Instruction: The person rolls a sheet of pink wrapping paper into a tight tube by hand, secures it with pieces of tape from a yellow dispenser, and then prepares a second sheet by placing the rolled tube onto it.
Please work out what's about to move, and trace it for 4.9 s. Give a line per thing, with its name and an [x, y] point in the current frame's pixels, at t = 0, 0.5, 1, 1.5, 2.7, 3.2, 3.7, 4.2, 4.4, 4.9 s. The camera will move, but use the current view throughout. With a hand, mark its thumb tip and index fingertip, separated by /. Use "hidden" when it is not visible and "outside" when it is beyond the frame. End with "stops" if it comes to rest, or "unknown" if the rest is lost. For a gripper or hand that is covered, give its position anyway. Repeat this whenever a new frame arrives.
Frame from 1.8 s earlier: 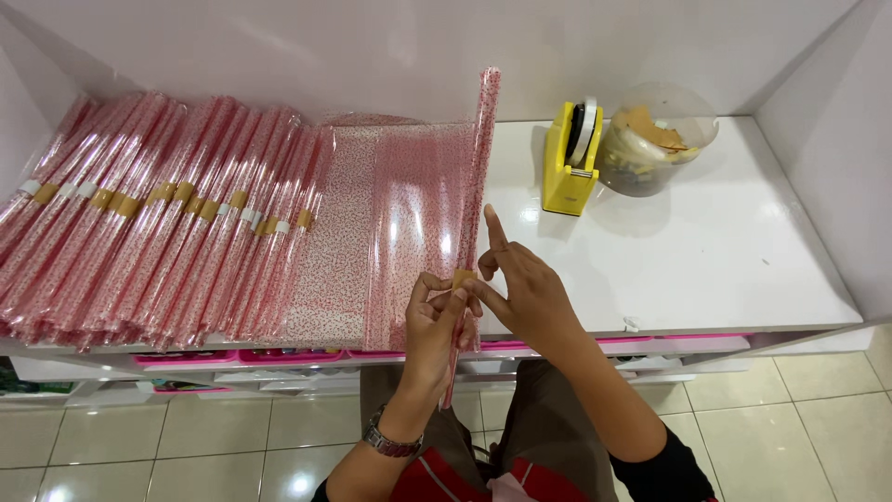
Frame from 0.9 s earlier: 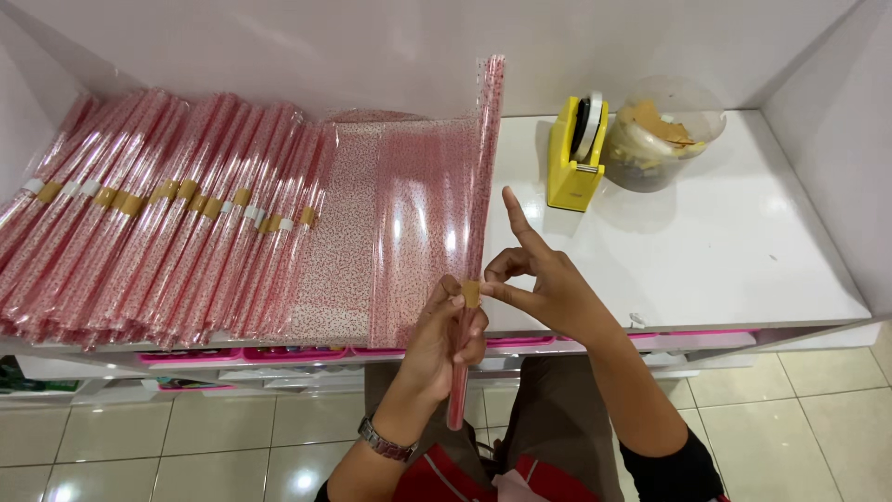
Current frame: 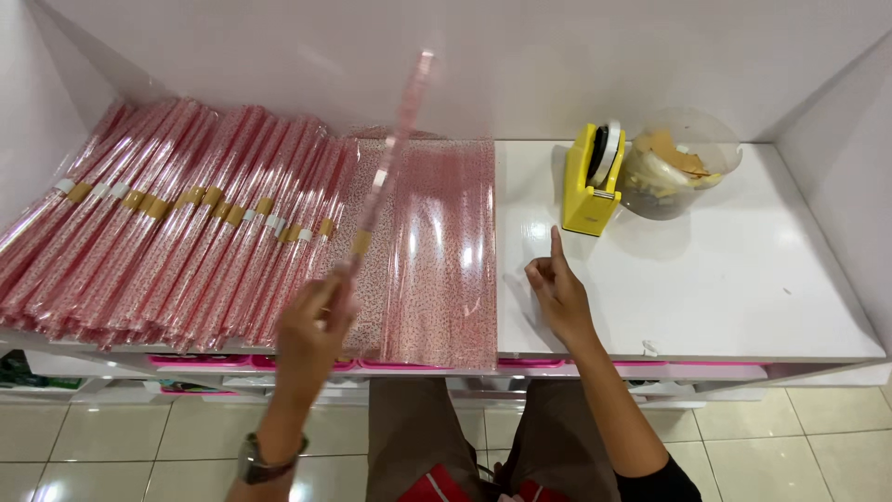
pink wrapping paper tube with tan band: [379, 188] [161, 217] [177, 212] hidden hidden hidden hidden hidden hidden hidden
clear pink-speckled wrapping sheet: [442, 254] [442, 254] [442, 254] [442, 254] [442, 254] [446, 253] [448, 253] [452, 253] [450, 252] [486, 256]
left hand: [353, 294]/[348, 259] [169, 242]/[164, 225] [221, 258]/[216, 241] [387, 297]/[382, 273] [413, 377]/[422, 357] [405, 366]/[413, 354] [421, 348]/[419, 334] [412, 327]/[403, 292] [409, 331]/[392, 296] [445, 345]/[442, 312]
right hand: [530, 271]/[557, 229] [525, 276]/[551, 231] [524, 282]/[543, 233] [517, 281]/[521, 249] [444, 374]/[437, 348] [444, 362]/[439, 351] [451, 336]/[439, 329] [447, 327]/[414, 293] [422, 299]/[413, 301] [586, 386]/[568, 348]

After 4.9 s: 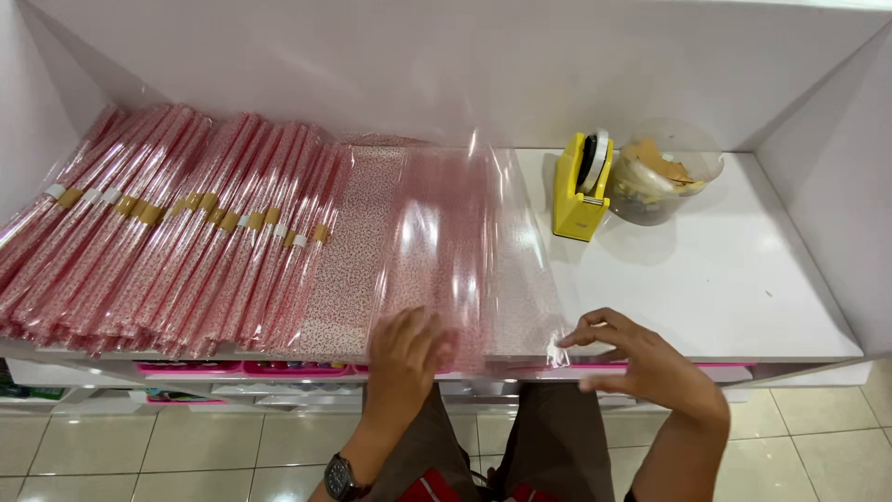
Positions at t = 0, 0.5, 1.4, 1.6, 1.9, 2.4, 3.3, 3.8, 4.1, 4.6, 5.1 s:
clear pink-speckled wrapping sheet: [481, 262] [509, 266] [583, 252] [616, 247] [680, 242] [716, 236] [455, 271] [454, 272] [453, 270] [450, 263] [449, 263]
left hand: [441, 350]/[438, 318] [497, 386]/[488, 313] [506, 387]/[484, 315] [509, 370]/[492, 311] [516, 343]/[526, 322] [491, 347]/[493, 344] [528, 402]/[550, 390] [583, 438]/[606, 445] [424, 401]/[446, 383] [348, 400]/[344, 392] [334, 362]/[337, 359]
right hand: [580, 389]/[562, 352] [532, 257]/[562, 218] [649, 214]/[634, 147] [697, 199]/[675, 128] [800, 192]/[787, 90] outside [425, 205]/[402, 202] [475, 365]/[414, 341] [529, 376]/[473, 350] [601, 352]/[593, 341] [532, 347]/[547, 308]

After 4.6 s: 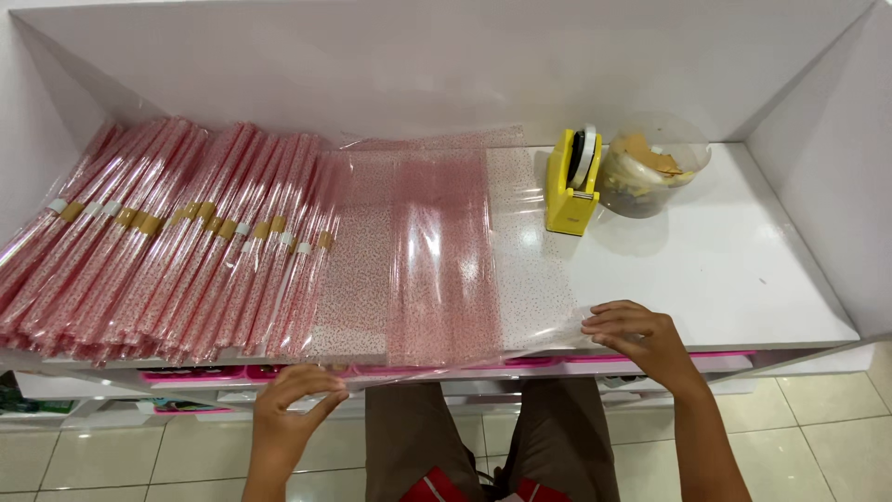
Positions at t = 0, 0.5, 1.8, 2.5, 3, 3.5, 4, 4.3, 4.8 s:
clear pink-speckled wrapping sheet: [443, 258] [443, 257] [438, 258] [439, 260] [438, 264] [440, 270] [442, 273] [446, 277] [447, 281]
left hand: [347, 395]/[343, 388] [332, 359]/[335, 356] [395, 360]/[409, 321] [394, 345]/[397, 322] [373, 314]/[383, 307] [396, 348]/[398, 319] [438, 255]/[449, 227] [427, 248]/[457, 244] [446, 246]/[478, 232]
right hand: [595, 340]/[587, 329] [527, 337]/[539, 298] [525, 330]/[518, 317] [512, 300]/[488, 278] [510, 311]/[495, 287] [517, 286]/[502, 280] [511, 325]/[497, 309] [513, 327]/[498, 309] [512, 333]/[494, 313]

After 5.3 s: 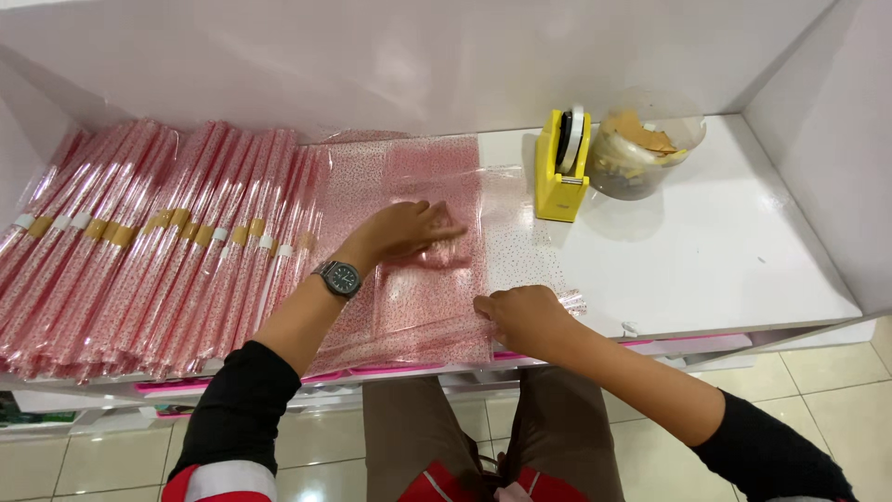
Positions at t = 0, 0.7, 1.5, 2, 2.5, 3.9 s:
clear pink-speckled wrapping sheet: [432, 276] [430, 257] [425, 265] [431, 272] [426, 278] [437, 287]
left hand: [428, 241]/[463, 230] [408, 186]/[401, 141] [414, 324]/[428, 300] [403, 311]/[420, 299] [206, 272]/[260, 223] [404, 308]/[404, 296]
right hand: [502, 334]/[486, 311] [501, 331]/[487, 311] [494, 311]/[475, 291] [497, 311]/[479, 284] [498, 307]/[484, 286] [495, 295]/[481, 275]

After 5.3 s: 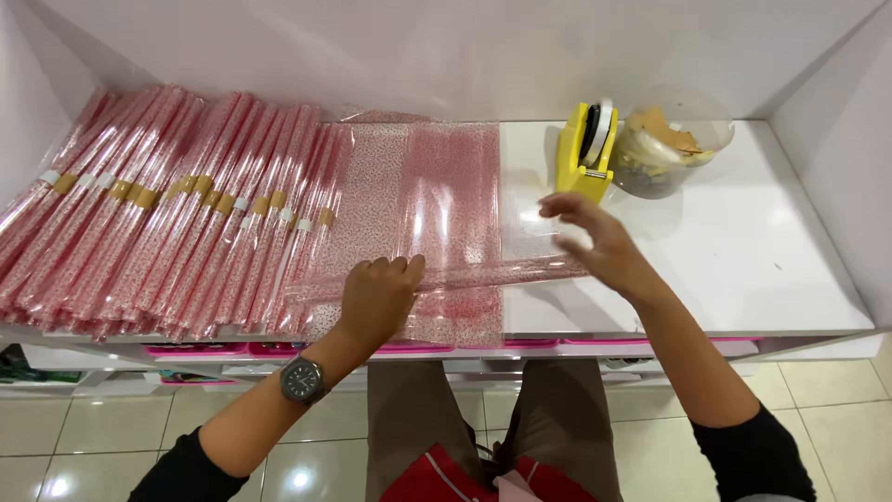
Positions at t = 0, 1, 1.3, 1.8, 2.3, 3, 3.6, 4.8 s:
clear pink-speckled wrapping sheet: [446, 276] [456, 287] [455, 285] [456, 285] [475, 267] [442, 256] [463, 262] [273, 160]
left hand: [410, 288]/[410, 279] [420, 285]/[422, 283] [422, 282]/[425, 279] [420, 275]/[424, 275] [263, 195]/[309, 164] [456, 291]/[476, 252] [445, 261]/[454, 254] [334, 165]/[332, 168]
right hand: [548, 239]/[543, 206] [509, 309]/[514, 290] [514, 299]/[506, 272] [518, 303]/[506, 273] [535, 286]/[528, 262] [494, 292]/[492, 259] [515, 278]/[503, 242] [513, 279]/[491, 264]

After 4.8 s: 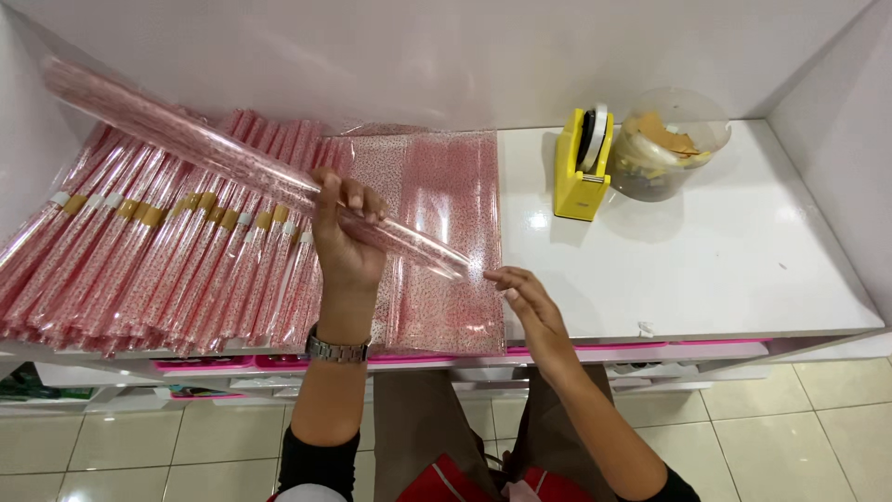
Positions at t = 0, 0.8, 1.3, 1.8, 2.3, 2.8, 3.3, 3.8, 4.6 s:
clear pink-speckled wrapping sheet: [272, 176] [363, 210] [359, 216] [325, 219] [365, 229] [351, 218] [334, 220] [356, 234] [341, 221]
left hand: [332, 179]/[330, 182] [387, 198]/[381, 205] [372, 205]/[369, 199] [361, 215]/[361, 231] [388, 212]/[382, 216] [367, 206]/[360, 196] [371, 217]/[359, 209] [386, 219]/[374, 229] [357, 214]/[358, 215]
right hand: [512, 286]/[490, 271] [471, 339]/[481, 315] [526, 310]/[449, 320] [554, 272]/[462, 292] [463, 344]/[496, 331] [524, 314]/[458, 316] [540, 283]/[460, 309] [483, 332]/[484, 321] [500, 315]/[469, 332]

